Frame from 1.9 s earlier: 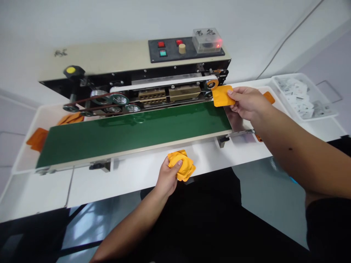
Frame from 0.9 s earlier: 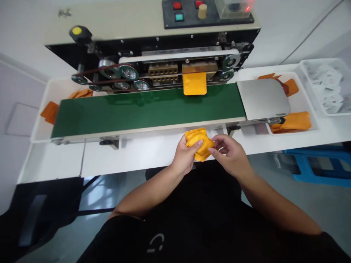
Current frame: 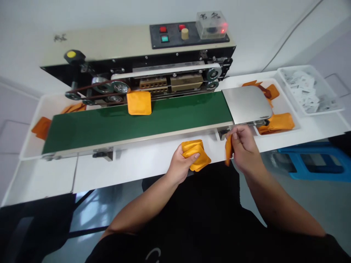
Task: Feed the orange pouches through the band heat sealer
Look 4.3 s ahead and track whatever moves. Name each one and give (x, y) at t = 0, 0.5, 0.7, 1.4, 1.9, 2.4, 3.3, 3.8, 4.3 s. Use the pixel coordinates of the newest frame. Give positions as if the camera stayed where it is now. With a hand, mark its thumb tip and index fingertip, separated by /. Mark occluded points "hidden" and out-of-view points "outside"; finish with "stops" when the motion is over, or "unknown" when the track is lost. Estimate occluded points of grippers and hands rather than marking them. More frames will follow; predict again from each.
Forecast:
stack of orange pouches: (196, 155) (185, 156) (184, 155) (182, 155) (181, 154) (182, 157) (195, 150) stops
orange pouch: (229, 149) (200, 216) (195, 221) (234, 86) (224, 87) (202, 90) stops
left hand: (199, 154)/(193, 145) (188, 154)/(181, 148) (188, 154)/(181, 147) (184, 152)/(178, 146) (183, 151)/(178, 146) (184, 153)/(179, 147) (197, 148)/(192, 141) (196, 150)/(192, 142) (194, 151)/(191, 144)
right hand: (230, 135)/(227, 138) (205, 225)/(193, 205) (196, 234)/(192, 219) (236, 90)/(237, 89) (228, 89)/(230, 89) (221, 119)/(223, 120) (202, 153)/(208, 151) (206, 148)/(211, 146) (204, 148)/(209, 146)

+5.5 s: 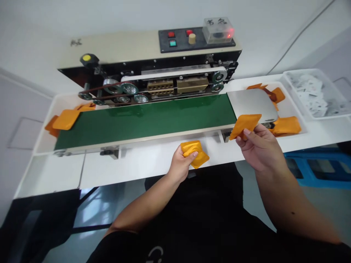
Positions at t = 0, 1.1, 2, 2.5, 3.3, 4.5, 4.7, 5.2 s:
stack of orange pouches: (195, 154) (194, 153) (189, 154) (187, 154) (188, 151) (194, 152) stops
orange pouch: (245, 126) (257, 112) (213, 226) (242, 125) (230, 88) (182, 95) stops
left hand: (198, 151)/(191, 145) (197, 150)/(191, 145) (192, 151)/(186, 146) (190, 151)/(184, 147) (190, 149)/(184, 144) (198, 151)/(193, 146) (192, 148)/(192, 146) (202, 156)/(198, 150)
right hand: (243, 129)/(244, 124) (258, 108)/(260, 104) (214, 241)/(209, 217) (240, 132)/(241, 114) (233, 90)/(237, 91) (197, 160)/(198, 156) (200, 158)/(201, 157) (209, 148)/(211, 148)

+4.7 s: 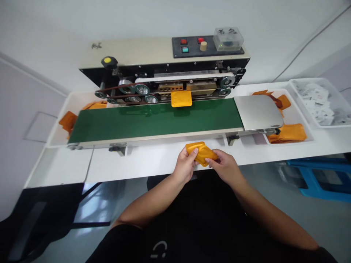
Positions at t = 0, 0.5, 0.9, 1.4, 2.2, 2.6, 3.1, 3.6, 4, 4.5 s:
orange pouch: hidden (216, 151) (215, 143) (231, 126) (248, 116) (248, 101) (239, 93) (226, 94) (207, 96) (207, 96)
left hand: (199, 149)/(198, 147) (207, 157)/(203, 151) (206, 154)/(200, 148) (201, 152)/(195, 148) (201, 149)/(194, 146) (203, 149)/(196, 146) (202, 148)/(195, 145) (200, 148)/(193, 145) (201, 149)/(197, 146) (203, 149)/(199, 149)
right hand: (205, 159)/(206, 159) (215, 150)/(216, 150) (212, 149)/(214, 148) (230, 129)/(232, 131) (246, 118)/(249, 111) (248, 102)/(254, 95) (239, 95)/(247, 93) (233, 95)/(238, 95) (222, 146)/(222, 142) (209, 152)/(213, 156)

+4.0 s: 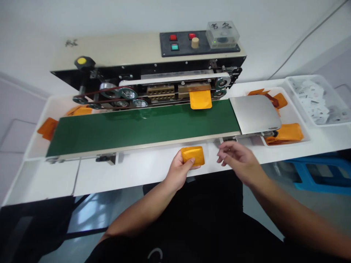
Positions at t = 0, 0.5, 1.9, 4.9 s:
orange pouch: hidden hidden (244, 114) (121, 110)
left hand: (196, 157)/(192, 152) (198, 158)/(195, 156) (194, 163)/(194, 157) (203, 174)/(203, 174)
right hand: (218, 153)/(219, 148) (205, 160)/(209, 163) (245, 117)/(248, 118) (303, 118)/(313, 114)

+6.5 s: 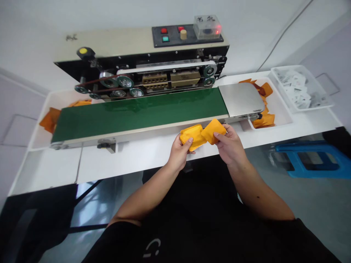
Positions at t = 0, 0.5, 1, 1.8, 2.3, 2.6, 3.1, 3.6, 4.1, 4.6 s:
orange pouch: (214, 131) (220, 119) (227, 82) (213, 82) (192, 85) stops
orange pouch: hidden hidden hidden hidden hidden hidden (207, 129) (222, 112) (232, 95) (234, 78)
right hand: (214, 132)/(220, 128) (225, 121)/(234, 120) (229, 88)/(232, 82) (219, 86)/(222, 80) (208, 132)/(206, 126) (200, 139)/(199, 131) (208, 130)/(211, 127) (223, 113)/(229, 102) (232, 104)/(244, 91) (239, 80)/(242, 76)

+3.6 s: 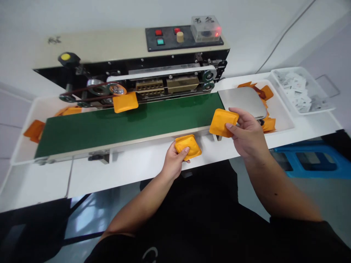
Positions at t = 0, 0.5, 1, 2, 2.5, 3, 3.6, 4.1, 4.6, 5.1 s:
orange pouch: (224, 123) (234, 105) (236, 85) (218, 87) (196, 91) stops
orange pouch: hidden hidden hidden hidden hidden hidden (207, 139) (215, 131) (208, 220) (230, 129)
right hand: (225, 124)/(230, 110) (234, 112)/(246, 99) (240, 87)/(244, 82) (223, 89)/(227, 87) (216, 123)/(217, 118) (197, 154)/(196, 144) (208, 141)/(211, 130) (219, 131)/(224, 129) (214, 239)/(193, 211) (226, 137)/(227, 135)

